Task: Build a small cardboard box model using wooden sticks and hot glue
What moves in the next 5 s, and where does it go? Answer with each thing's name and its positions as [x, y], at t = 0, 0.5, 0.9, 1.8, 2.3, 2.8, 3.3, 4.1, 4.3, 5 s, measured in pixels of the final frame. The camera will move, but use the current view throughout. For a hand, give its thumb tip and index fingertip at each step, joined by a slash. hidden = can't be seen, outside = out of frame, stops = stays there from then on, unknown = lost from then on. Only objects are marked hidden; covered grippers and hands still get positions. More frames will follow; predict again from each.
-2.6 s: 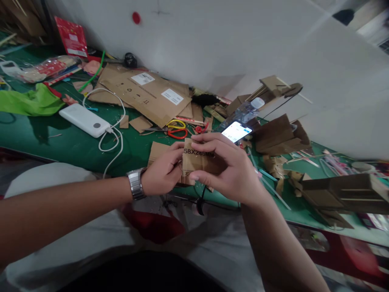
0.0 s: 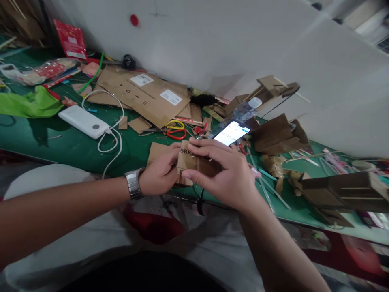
small printed cardboard panel: [197, 161] [196, 162] [196, 161] [196, 163] [196, 164] [197, 166] [193, 168] [194, 168] [195, 168] [190, 149]
open cardboard box with base: [165, 161] [165, 162] [165, 161] [166, 162] [166, 162] [171, 166] [170, 165] [168, 168] stops
left hand: [189, 167]/[199, 162] [189, 166]/[202, 160] [188, 167]/[201, 164] [191, 167]/[201, 165] [195, 172]/[200, 160] [186, 194]/[192, 153] [190, 191]/[188, 150] [180, 167]/[189, 146] [181, 170]/[189, 150] [187, 172]/[179, 137]
right hand: [180, 175]/[185, 149] [179, 177]/[183, 149] [181, 175]/[184, 148] [182, 177]/[184, 150] [182, 179]/[183, 151] [182, 180]/[184, 152] [180, 178]/[180, 157] [183, 186]/[182, 156] [185, 186]/[182, 157] [199, 175]/[198, 158]

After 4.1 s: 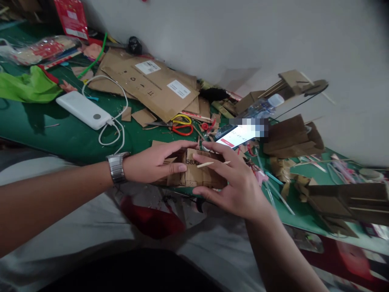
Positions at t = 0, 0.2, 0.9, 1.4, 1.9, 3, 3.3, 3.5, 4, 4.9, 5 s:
small printed cardboard panel: [204, 171] [205, 171] [200, 149] [203, 146] stops
open cardboard box with base: [175, 169] [175, 168] [177, 171] [177, 170] [178, 171] [185, 171] stops
left hand: [188, 169]/[199, 146] [190, 172]/[199, 150] [196, 174]/[189, 135] [195, 165]/[193, 127] [196, 166]/[198, 132] [198, 165]/[201, 146] [196, 162]/[203, 147] [196, 163]/[204, 145] [193, 167]/[195, 128] stops
right hand: [191, 190]/[191, 156] [194, 190]/[192, 158] [208, 178]/[209, 160] [212, 163]/[210, 157] [214, 164]/[210, 159] [214, 164]/[210, 164] [214, 164]/[210, 164] [214, 165]/[210, 163] [201, 165]/[219, 161] [202, 162]/[198, 156] [202, 162]/[197, 157]

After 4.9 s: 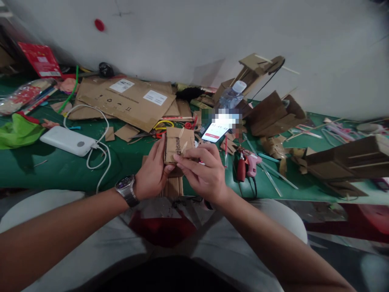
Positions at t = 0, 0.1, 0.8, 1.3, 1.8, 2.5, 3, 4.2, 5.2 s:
small printed cardboard panel: [180, 145] [180, 145] [180, 145] [177, 146] [175, 148] [172, 156] [173, 157] [173, 155] [167, 145]
open cardboard box with base: [168, 177] [168, 177] [168, 177] [166, 176] [159, 170] [165, 171] [165, 173] [162, 170] [163, 169]
folded cardboard insert with wooden sticks: [176, 169] [176, 169] [176, 170] [173, 169] [174, 162] [170, 171] [171, 173] hidden [166, 164]
left hand: [173, 166]/[166, 133] [173, 166]/[167, 133] [175, 167]/[166, 133] [170, 166]/[166, 133] [158, 153]/[174, 147] [163, 179]/[169, 138] [164, 176]/[169, 140] [163, 166]/[167, 134] [157, 151]/[159, 128]
right hand: [180, 162]/[173, 158] [180, 161]/[173, 158] [182, 162]/[173, 159] [183, 166]/[177, 159] [183, 172]/[185, 153] [179, 174]/[180, 155] [176, 177]/[178, 158] [179, 172]/[172, 157] [206, 152]/[201, 147]

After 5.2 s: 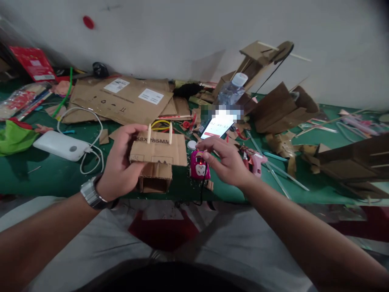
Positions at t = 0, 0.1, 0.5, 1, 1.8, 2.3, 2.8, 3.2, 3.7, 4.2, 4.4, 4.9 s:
small printed cardboard panel: [159, 148] [166, 158] [174, 175] [179, 159] [177, 163] [178, 162] [178, 162] [177, 163] [179, 164] [177, 163] [178, 163] [176, 159]
open cardboard box with base: [154, 175] [158, 179] [160, 187] [159, 168] [160, 169] [159, 169] [159, 169] [159, 170] [159, 170] [158, 170] [157, 169] [158, 165]
folded cardboard insert with wooden sticks: [158, 170] [162, 177] [166, 177] [172, 178] hidden hidden hidden hidden hidden hidden hidden hidden
left hand: [148, 155]/[148, 130] [153, 165]/[153, 135] [170, 177]/[165, 144] [174, 194]/[172, 195] [178, 195]/[178, 178] [178, 191]/[183, 177] stops
right hand: [203, 154]/[197, 148] [196, 169]/[192, 147] [174, 214]/[172, 155] [181, 179]/[184, 149] [170, 183]/[179, 157] [173, 180]/[178, 143] [171, 181]/[176, 145] [171, 181]/[176, 145] [173, 181]/[178, 144] [173, 182]/[177, 143] [171, 189]/[173, 141] [174, 175]/[166, 130]

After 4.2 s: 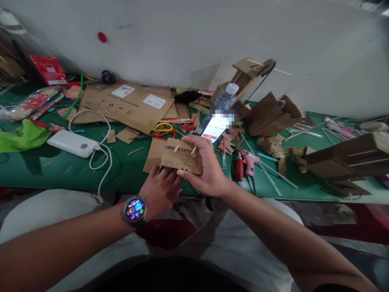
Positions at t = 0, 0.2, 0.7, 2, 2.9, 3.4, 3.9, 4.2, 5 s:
small printed cardboard panel: [181, 156] [181, 155] [179, 152] [221, 124] [212, 137] [214, 140] [223, 140] [226, 138] [222, 154]
open cardboard box with base: [163, 163] [163, 163] [162, 161] [158, 155] [159, 152] [166, 154] [166, 154] [166, 154] [158, 155]
folded cardboard insert with wooden sticks: hidden hidden hidden [169, 154] [168, 153] [173, 162] [173, 162] [173, 162] [168, 155]
left hand: [180, 185]/[184, 173] [180, 184]/[184, 172] [178, 185]/[182, 174] [174, 179]/[180, 157] [176, 178]/[183, 158] [180, 182]/[190, 175] [181, 169]/[196, 155] [175, 169]/[185, 138] [163, 159]/[155, 126]
right hand: [177, 172]/[182, 139] [176, 177]/[178, 137] [178, 167]/[173, 128] [217, 137]/[222, 115] [210, 146]/[211, 129] [213, 147]/[214, 134] [222, 147]/[221, 134] [225, 145]/[223, 132] [218, 162]/[215, 147]

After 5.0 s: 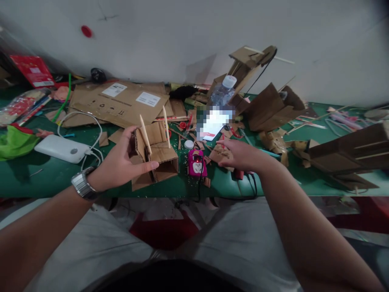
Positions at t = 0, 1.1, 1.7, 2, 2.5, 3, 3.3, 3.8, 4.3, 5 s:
open cardboard box with base: [150, 158] [156, 162] [156, 164] [158, 165] [157, 166] [157, 157] [159, 162] [164, 163] [165, 164] [165, 167]
folded cardboard insert with wooden sticks: [162, 157] [174, 165] [177, 166] [178, 167] [190, 159] [218, 150] [212, 145] [212, 143] [198, 154] [189, 154]
left hand: [156, 163]/[146, 127] [170, 189]/[156, 137] [173, 197]/[149, 133] [174, 198]/[156, 134] [170, 190]/[155, 134] [171, 182]/[141, 123] [170, 186]/[153, 129] [165, 183]/[162, 143] [165, 184]/[166, 145] [171, 187]/[166, 145]
right hand: [217, 161]/[213, 145] [181, 170]/[184, 173] [181, 171]/[184, 171] [183, 171]/[185, 173] [190, 163]/[189, 166] [207, 144]/[212, 137] [217, 136]/[224, 131] [222, 138]/[215, 124] [213, 151]/[205, 137] [204, 154]/[191, 140]

